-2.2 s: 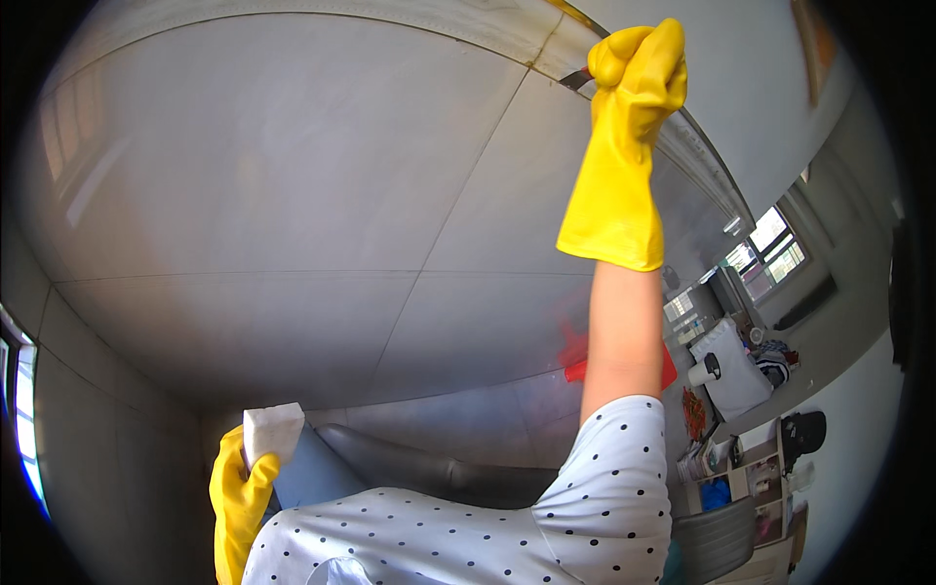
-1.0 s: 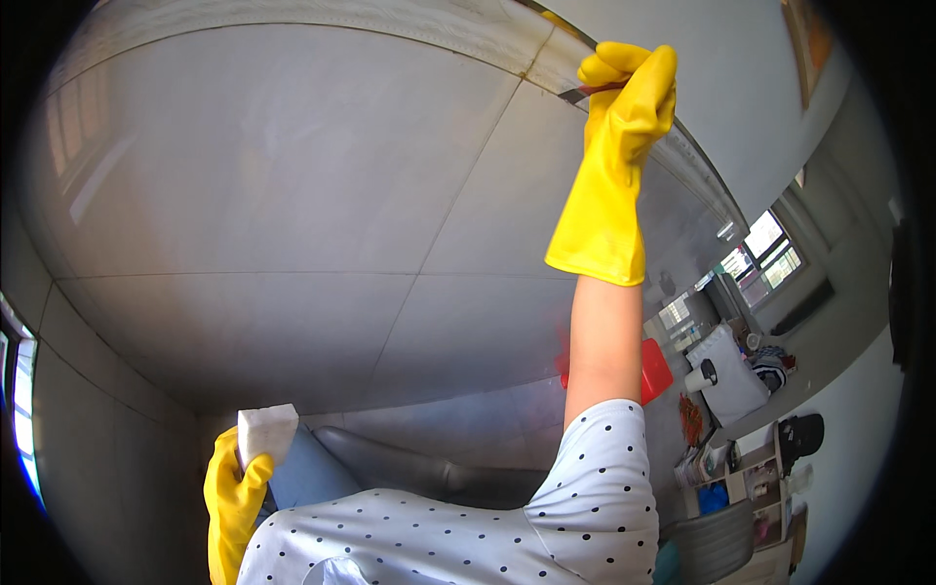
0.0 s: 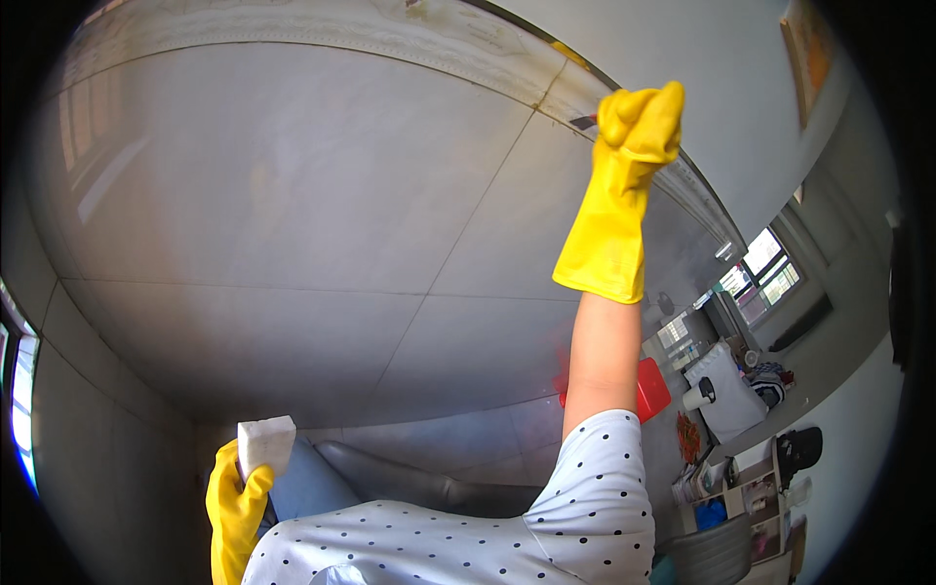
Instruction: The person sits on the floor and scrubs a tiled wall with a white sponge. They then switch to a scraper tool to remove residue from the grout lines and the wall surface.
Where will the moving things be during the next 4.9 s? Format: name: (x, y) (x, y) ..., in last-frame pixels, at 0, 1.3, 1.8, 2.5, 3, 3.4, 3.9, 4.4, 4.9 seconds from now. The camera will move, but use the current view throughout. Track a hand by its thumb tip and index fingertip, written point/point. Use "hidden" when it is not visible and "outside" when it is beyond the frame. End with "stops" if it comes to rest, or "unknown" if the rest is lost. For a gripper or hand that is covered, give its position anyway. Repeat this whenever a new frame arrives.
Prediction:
white sponge: (265, 446) (272, 439) (295, 433) (172, 450) (131, 459) (129, 444) stops
red-handled metal scraper: (594, 120) (412, 289) (299, 400) (222, 375) (208, 115) (202, 96) (198, 90) (188, 90) (163, 101)
left hand: (269, 470)/(251, 444) (275, 463)/(265, 448) (281, 463)/(300, 441) (174, 476)/(170, 452) (129, 473)/(140, 465) (125, 458)/(138, 452) stops
right hand: (667, 88)/(640, 120) (439, 227)/(402, 248) (299, 369)/(273, 379) (238, 402)/(228, 402) (202, 131)/(193, 137) (193, 102)/(179, 141) (189, 95)/(173, 138) (180, 97)/(165, 135) (156, 99)/(137, 132)

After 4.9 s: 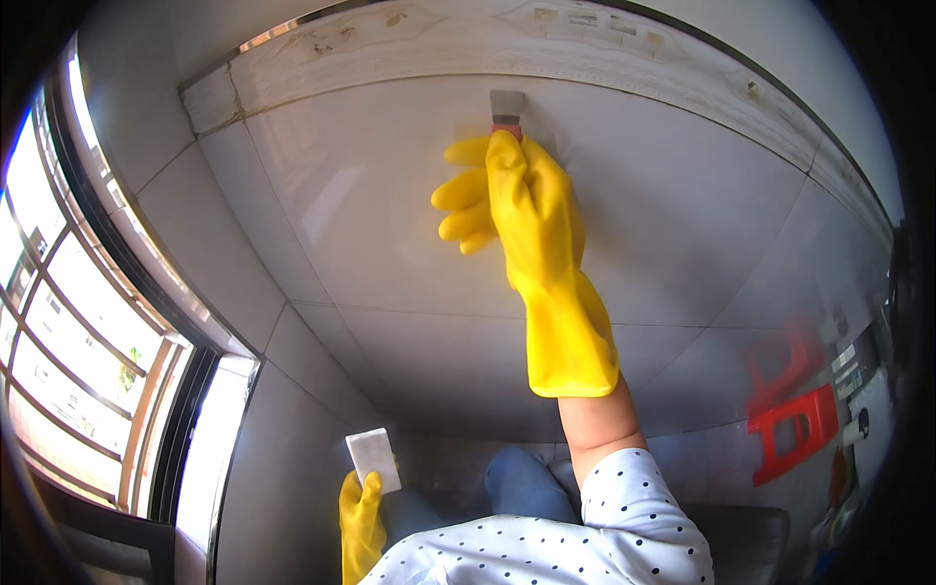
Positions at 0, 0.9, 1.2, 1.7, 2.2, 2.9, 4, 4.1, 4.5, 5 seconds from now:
white sponge: (373, 459) (362, 470) (362, 472) (364, 470) (356, 475) (354, 475) (394, 477) stops
red-handled metal scraper: (506, 129) (445, 115) (449, 121) (410, 109) (342, 143) (682, 174) (583, 124) (577, 122) (613, 116) (624, 119)
left hand: (375, 475)/(375, 467) (363, 483)/(368, 475) (359, 486)/(365, 479) (361, 485)/(368, 477) (353, 491)/(361, 481) (353, 492)/(360, 478) (397, 495)/(391, 485) stops
right hand: (504, 126)/(462, 158) (440, 114)/(398, 142) (442, 121)/(405, 149) (402, 116)/(372, 144) (328, 152)/(318, 180) (677, 175)/(627, 179) (585, 130)/(536, 159) (576, 129)/(527, 156) (612, 128)/(555, 147) (625, 127)/(569, 147)

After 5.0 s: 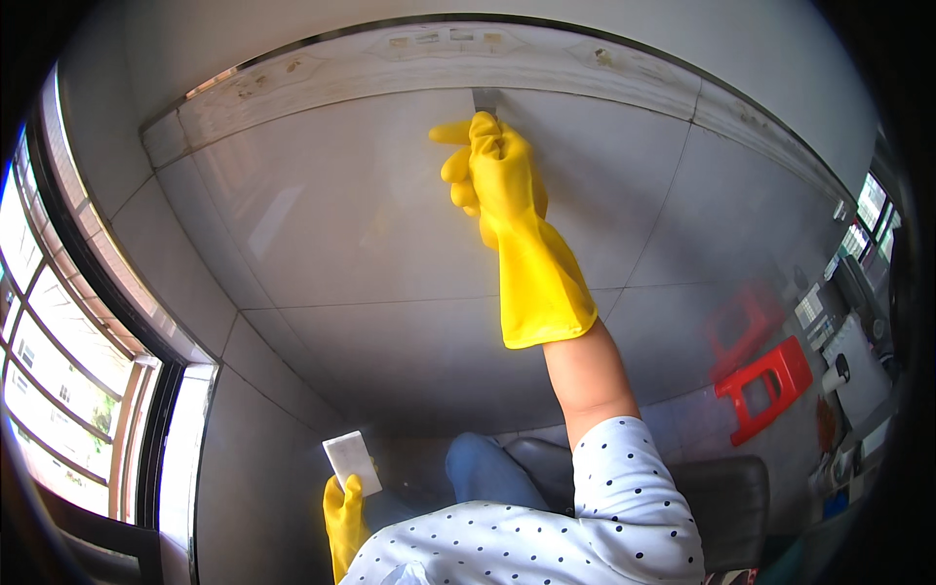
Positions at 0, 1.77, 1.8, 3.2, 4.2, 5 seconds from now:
white sponge: (351, 464) (403, 437) (406, 437) (421, 437) (436, 440) (488, 422)
red-handled metal scraper: (486, 110) (694, 146) (694, 152) (726, 155) (725, 169) (730, 173)
left hand: (354, 477)/(353, 468) (402, 452)/(398, 440) (405, 453)/(401, 440) (418, 453)/(419, 437) (437, 455)/(438, 437) (480, 441)/(476, 431)
right hand: (486, 116)/(442, 143) (692, 149)/(666, 161) (694, 152)/(667, 164) (728, 161)/(703, 162) (732, 170)/(709, 170) (739, 173)/(714, 183)

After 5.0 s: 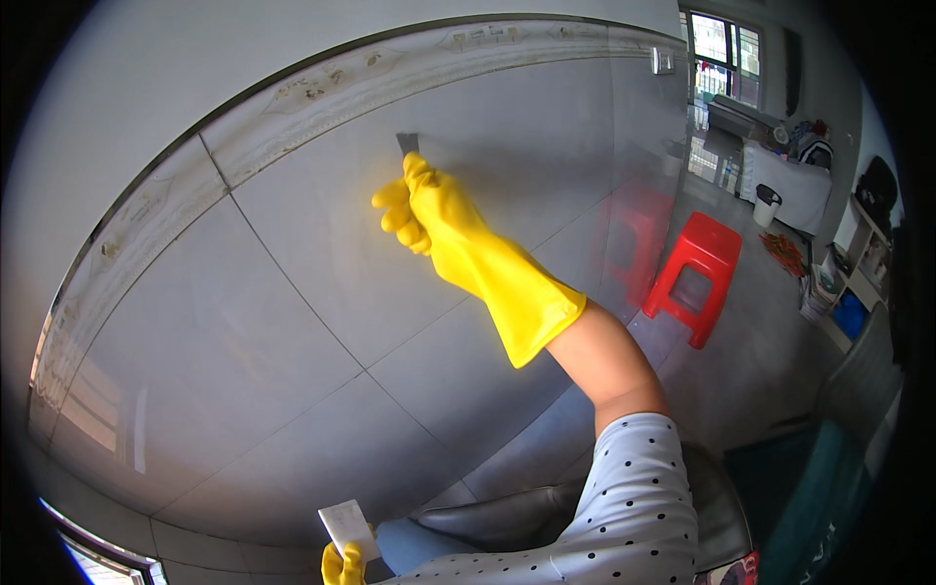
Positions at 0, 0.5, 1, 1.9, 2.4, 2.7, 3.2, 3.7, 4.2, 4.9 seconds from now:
white sponge: (348, 531) (346, 531) (356, 527) (358, 526) (355, 536) (352, 549) (332, 562) stops
red-handled metal scraper: (409, 149) (536, 76) (546, 85) (533, 74) (465, 149) (366, 363) (375, 348) (378, 354) (331, 323) (331, 320)
left hand: (344, 552)/(347, 540) (347, 548)/(350, 539) (355, 540)/(358, 531) (359, 541)/(363, 530) (354, 554)/(363, 536) (352, 569)/(361, 553) (333, 578)/(342, 564) (334, 579)/(343, 567) (336, 575)/(345, 565) (340, 574)/(347, 565)
right hand: (429, 136)/(391, 182) (523, 78)/(486, 82) (533, 87)/(505, 87) (527, 77)/(500, 82) (472, 150)/(436, 184) (372, 359)/(366, 396) (380, 357)/(371, 387) (378, 360)/(374, 386) (335, 335)/(334, 370) (332, 334)/(325, 364)

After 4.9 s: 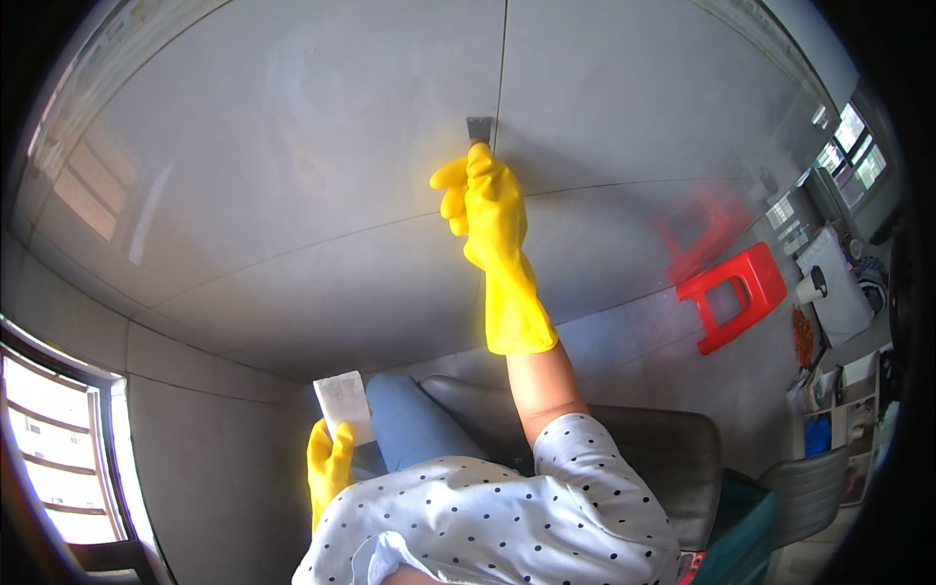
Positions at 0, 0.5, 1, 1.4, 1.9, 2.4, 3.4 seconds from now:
red-handled metal scraper: (480, 137) (475, 136) (476, 132) (480, 137) (480, 130) (495, 152) (510, 150)
right hand: (476, 153)/(445, 181) (479, 148)/(438, 189) (479, 144)/(438, 185) (480, 142)/(442, 183) (484, 146)/(444, 184) (503, 157)/(462, 196) (515, 152)/(476, 190)

